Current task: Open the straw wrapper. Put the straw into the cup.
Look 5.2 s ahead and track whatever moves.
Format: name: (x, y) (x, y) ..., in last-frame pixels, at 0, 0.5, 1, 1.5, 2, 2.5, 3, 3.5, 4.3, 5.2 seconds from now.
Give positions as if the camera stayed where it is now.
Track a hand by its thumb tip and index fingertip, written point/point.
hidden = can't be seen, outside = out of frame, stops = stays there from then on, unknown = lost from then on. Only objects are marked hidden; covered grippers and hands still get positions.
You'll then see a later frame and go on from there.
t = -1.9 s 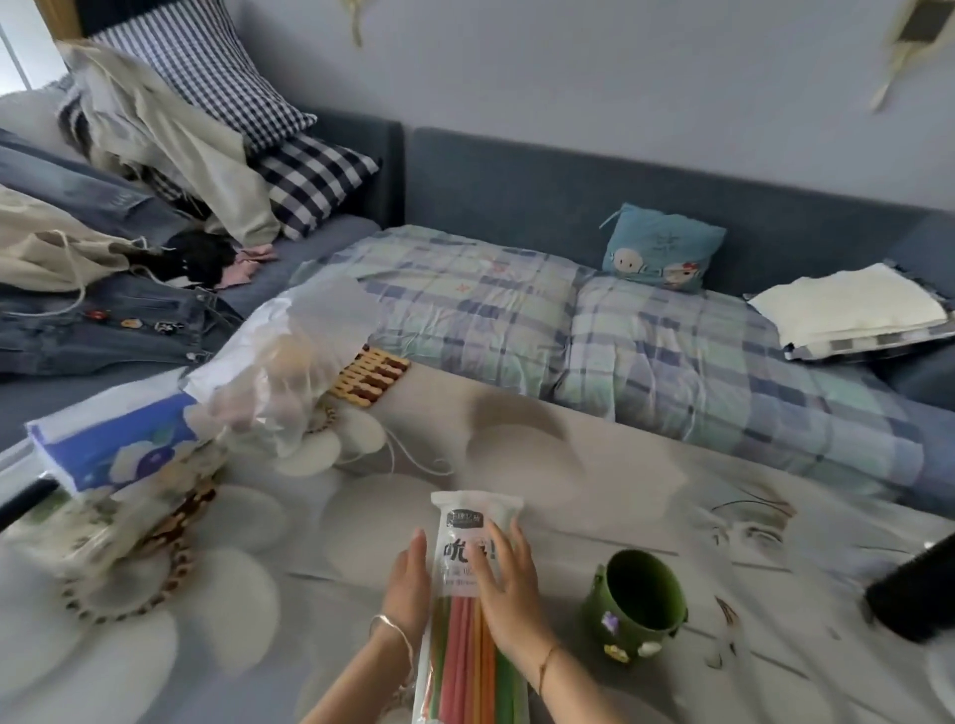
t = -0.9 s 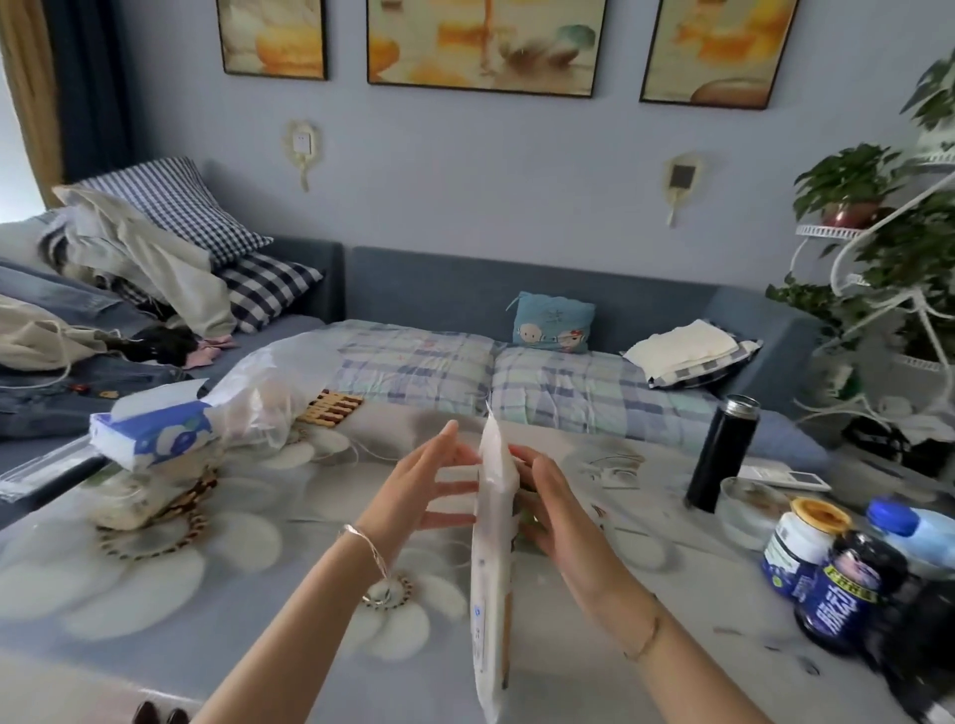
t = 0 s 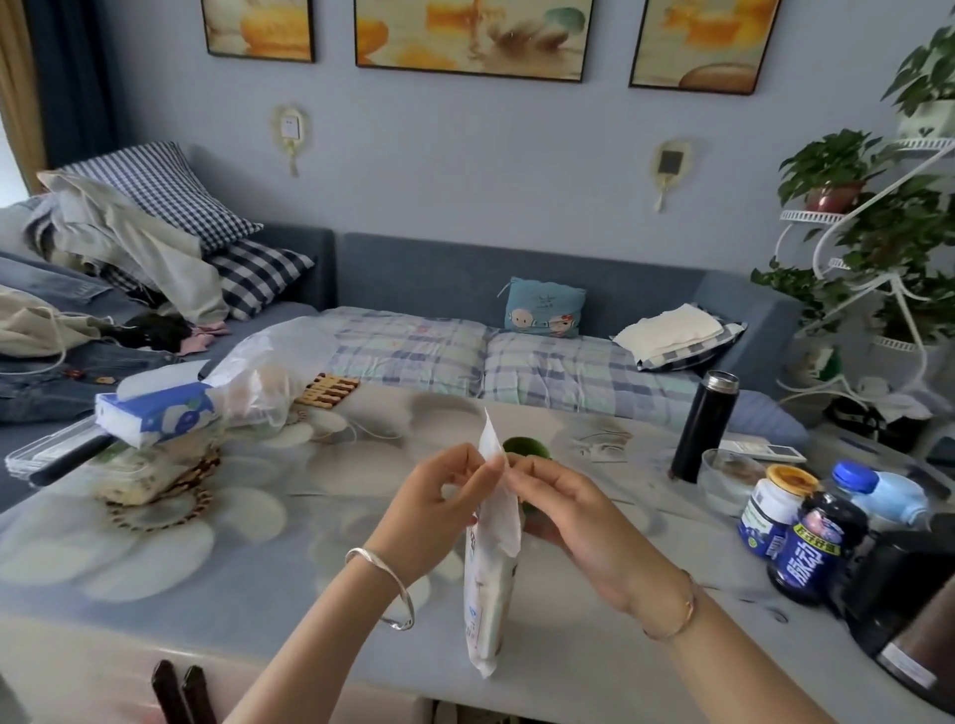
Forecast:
white plastic straw packet: (491, 545) (477, 549) (477, 531) (445, 471) (446, 474) (376, 404) (380, 431) (397, 473) (386, 476) (392, 466)
bunch of green, pink and orange straws: hidden hidden hidden hidden hidden hidden hidden (493, 453) (504, 441) (530, 429)
left hand: (500, 454)/(488, 487) (479, 457)/(478, 494) (459, 441)/(458, 476) (399, 428)/(499, 491) (476, 416)/(532, 432) (495, 464)/(482, 453) (495, 452)/(474, 439) (459, 452)/(468, 453) (453, 454)/(460, 454) (458, 448)/(465, 445)
right hand: (504, 470)/(486, 490) (480, 477)/(459, 501) (496, 447)/(488, 474) (485, 409)/(486, 425) (525, 409)/(514, 413) (506, 464)/(488, 472) (528, 447)/(504, 445) (509, 449)/(509, 455) (541, 428)/(543, 434) (540, 413)/(530, 426)

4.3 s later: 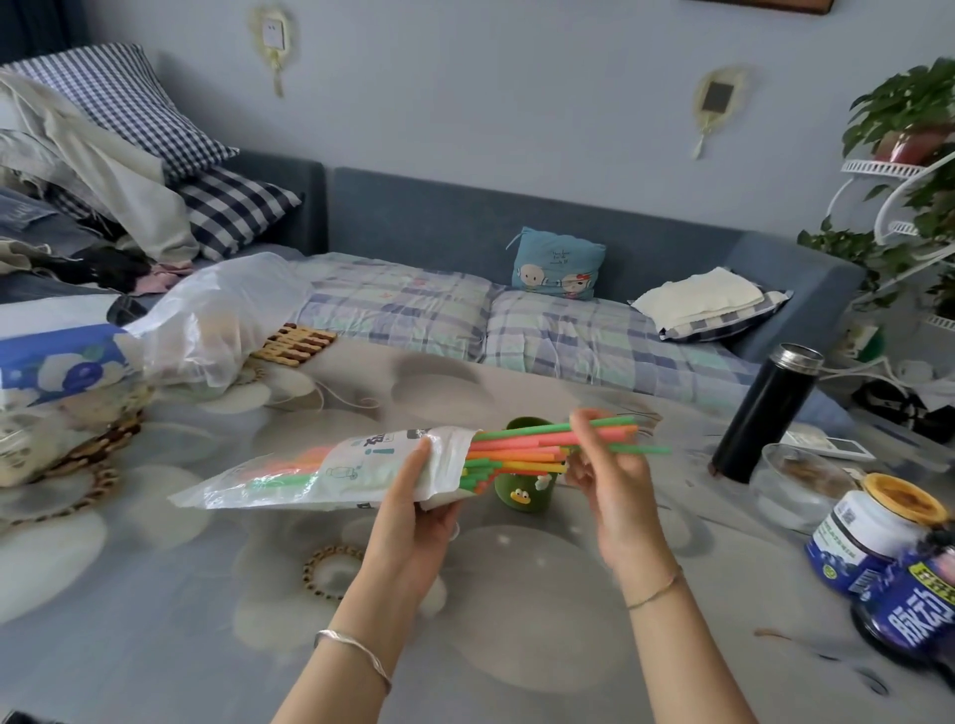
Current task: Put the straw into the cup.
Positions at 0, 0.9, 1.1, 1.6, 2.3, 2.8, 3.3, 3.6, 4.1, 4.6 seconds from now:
white plastic straw packet: (336, 473) (347, 458) (326, 465) (322, 458) (329, 452) (334, 450) (334, 453) (328, 422) (317, 463) (330, 468)
bunch of green, pink and orange straws: (515, 439) (557, 420) (629, 392) (673, 369) (588, 385) (580, 396) stops
bunch of mostly orange straws: hidden hidden hidden hidden hidden hidden hidden (521, 469) (511, 443) (543, 453)
left hand: (437, 444)/(448, 441) (445, 434)/(456, 429) (428, 428)/(438, 429) (425, 425)/(425, 428) (428, 427)/(431, 426) (434, 427)/(440, 426) (444, 439)/(443, 437) (465, 443)/(454, 438) (426, 434)/(440, 432) (439, 441)/(449, 438)
right hand: (567, 415)/(570, 424) (565, 392)/(551, 410) (645, 357)/(628, 376) (689, 339)/(670, 363) (578, 373)/(572, 399) (541, 421)/(548, 415) (599, 449)/(617, 458) (571, 439)/(542, 441) (593, 427)/(594, 446) (589, 430)/(590, 442)

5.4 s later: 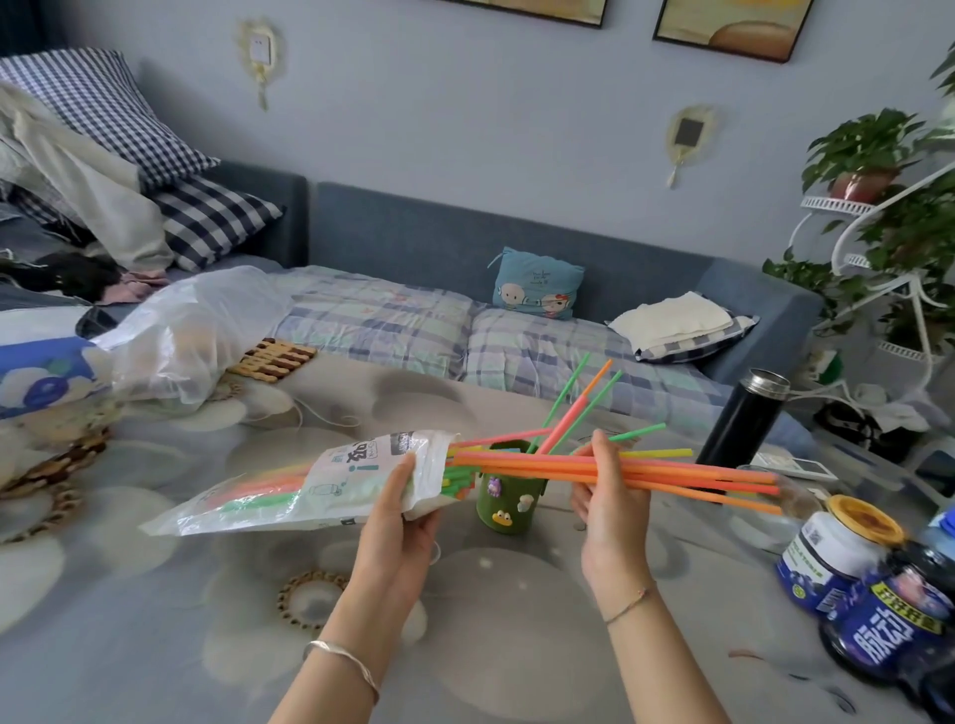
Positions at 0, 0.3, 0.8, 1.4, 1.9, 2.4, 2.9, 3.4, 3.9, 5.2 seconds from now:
white plastic straw packet: (309, 487) (317, 483) (282, 490) (281, 484) (284, 477) (300, 476) (334, 443) (298, 480) (286, 487) (291, 481)
bunch of mostly orange straws: (609, 472) (577, 467) (682, 429) (593, 401) (559, 414) (562, 414) (562, 414) (562, 414) (562, 414) hidden
bunch of blue, pink and orange straws: hidden hidden hidden hidden hidden hidden hidden (497, 479) (538, 479) (568, 398)
left hand: (418, 457)/(424, 454) (426, 459)/(426, 454) (394, 456)/(400, 452) (392, 450)/(401, 443) (398, 447)/(399, 442) (424, 463)/(426, 458) (463, 481)/(455, 469) (425, 467)/(419, 456) (405, 463)/(407, 459) (407, 457)/(400, 452)
right hand: (594, 432)/(585, 454) (558, 434)/(536, 454) (661, 397)/(638, 419) (569, 387)/(568, 421) (558, 381)/(584, 388) (561, 444)/(547, 457) (522, 473)/(512, 486) (550, 453)/(539, 464) (594, 447)/(575, 467) (535, 394)/(553, 423)

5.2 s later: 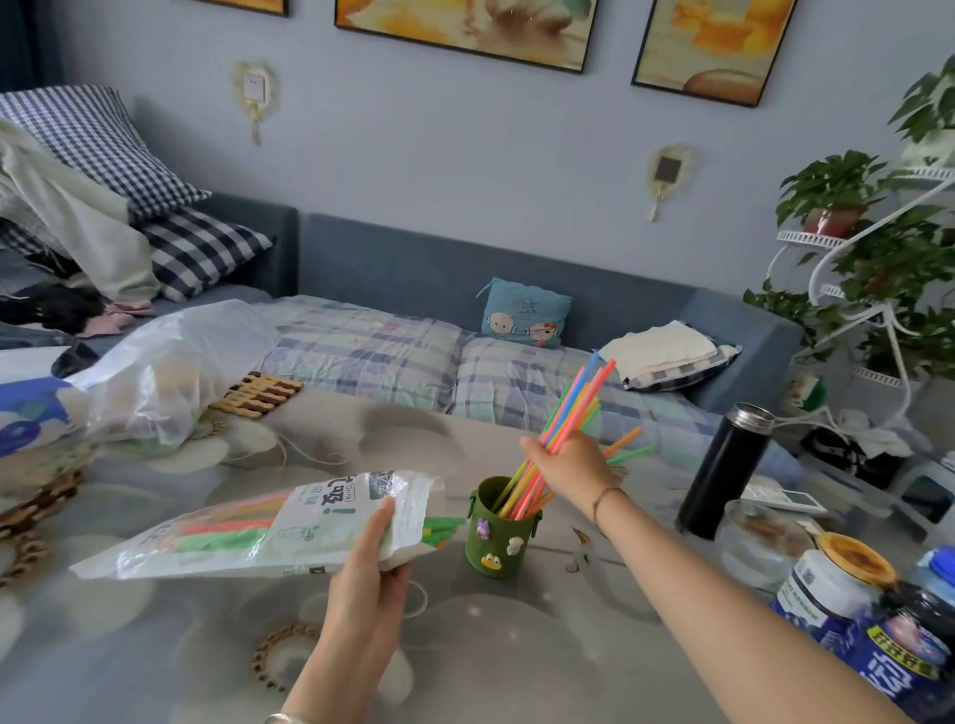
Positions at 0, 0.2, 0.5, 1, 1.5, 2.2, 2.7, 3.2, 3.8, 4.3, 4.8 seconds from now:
bunch of blue, pink and orange straws: (557, 439) (546, 455) (549, 455) (558, 460) (558, 460) (558, 460) (558, 460) (558, 460) hidden hidden hidden
bunch of mostly green straws: (433, 530) (429, 530) (436, 535) (462, 554) (469, 548) (504, 544) (593, 518) (643, 427) (544, 450) stops
left hand: (392, 502)/(386, 495) (392, 502)/(386, 495) (396, 504)/(392, 499) (419, 513)/(413, 502) (410, 515)/(405, 502) (392, 510)/(391, 503) (393, 509)/(397, 502) (388, 504)/(388, 496) (384, 499)/(385, 490) (395, 501)/(391, 492) (407, 511)/(404, 506)
right hand: (524, 433)/(542, 463) (525, 437)/(548, 457) (551, 441)/(582, 438) (529, 513)/(496, 532) (489, 535)/(485, 544) (546, 507)/(541, 538) (586, 478)/(587, 502) (613, 402)/(604, 424) (515, 443)/(539, 459) (523, 453)/(543, 460) (524, 529)/(502, 536)

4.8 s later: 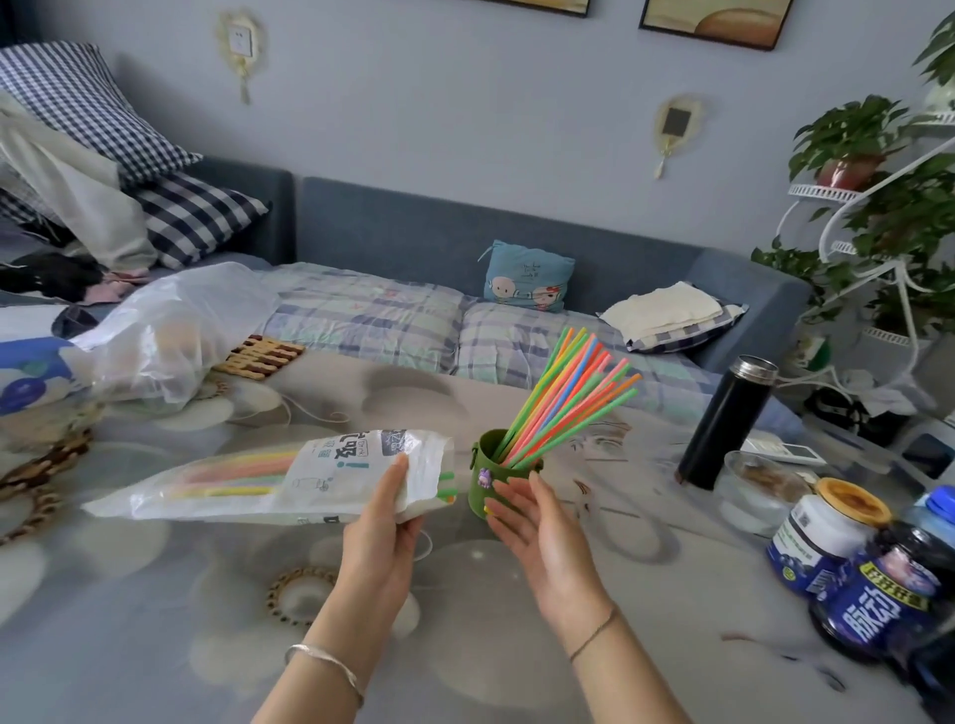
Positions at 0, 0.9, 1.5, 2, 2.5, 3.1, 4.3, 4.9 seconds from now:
white plastic straw packet: (284, 479) (297, 460) (288, 491) (283, 485) (257, 492) (257, 491) (263, 486) (265, 484)
bunch of yellow, pink, green and orange straws: hidden (492, 488) (515, 462) (541, 457) (639, 381) (618, 366) (555, 394) (538, 396)
left hand: (409, 459)/(406, 455) (441, 478)/(426, 456) (404, 467)/(414, 463) (401, 466)/(404, 462) (378, 457)/(391, 453) (377, 457)/(390, 450) (378, 455)/(382, 450) (379, 452)/(381, 450)
right hand: (524, 476)/(502, 482) (517, 479)/(497, 465) (539, 442)/(518, 463) (540, 423)/(530, 446) (658, 341)/(635, 374) (625, 322)/(621, 381) (550, 336)/(574, 348) (531, 353)/(562, 316)

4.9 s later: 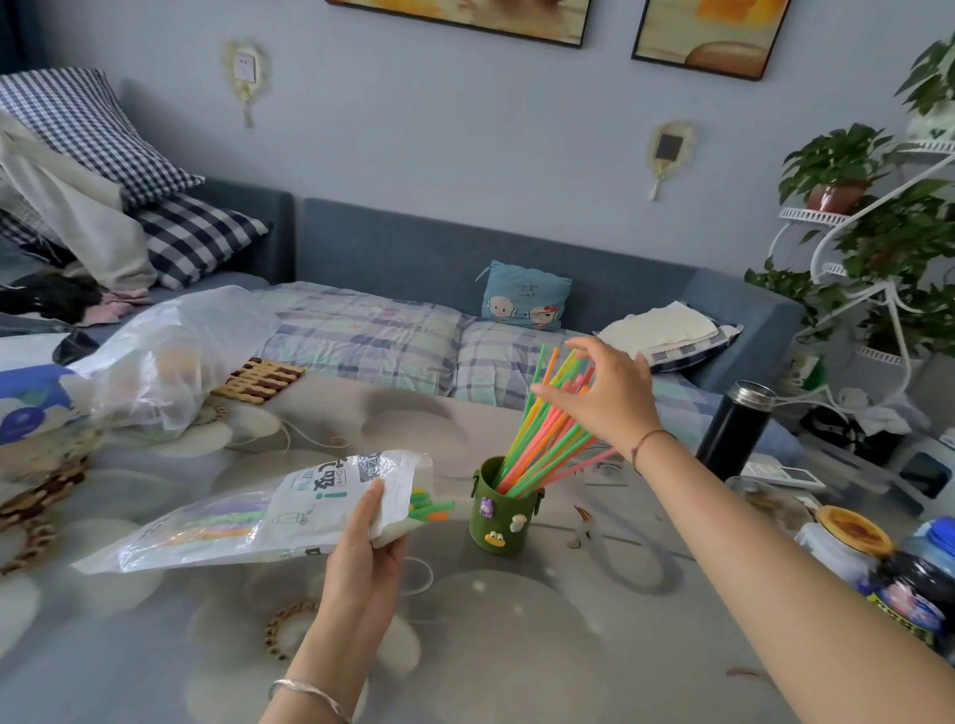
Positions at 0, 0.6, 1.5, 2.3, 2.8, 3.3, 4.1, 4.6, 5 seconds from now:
white plastic straw packet: (266, 517) (268, 528) (284, 521) (283, 511) (278, 511) (280, 514) (284, 511) (284, 508) (311, 429)
bunch of yellow, pink, green and orange straws: (540, 425) (544, 431) (547, 430) (501, 420) (543, 420) (528, 421) (517, 421) (521, 428) (521, 428)
left hand: (381, 482)/(383, 478) (392, 494)/(399, 486) (400, 495)/(402, 492) (394, 482)/(407, 476) (391, 482)/(403, 474) (393, 485)/(403, 480) (398, 487)/(400, 483) (407, 489)/(405, 481) (460, 505)/(442, 484)
right hand: (534, 382)/(563, 344) (539, 437)/(564, 386) (497, 498)/(566, 448) (466, 457)/(485, 428) (505, 444)/(514, 433) (498, 417)/(514, 399) (492, 434)/(545, 407) (550, 491)/(535, 479) (505, 527)/(473, 519)

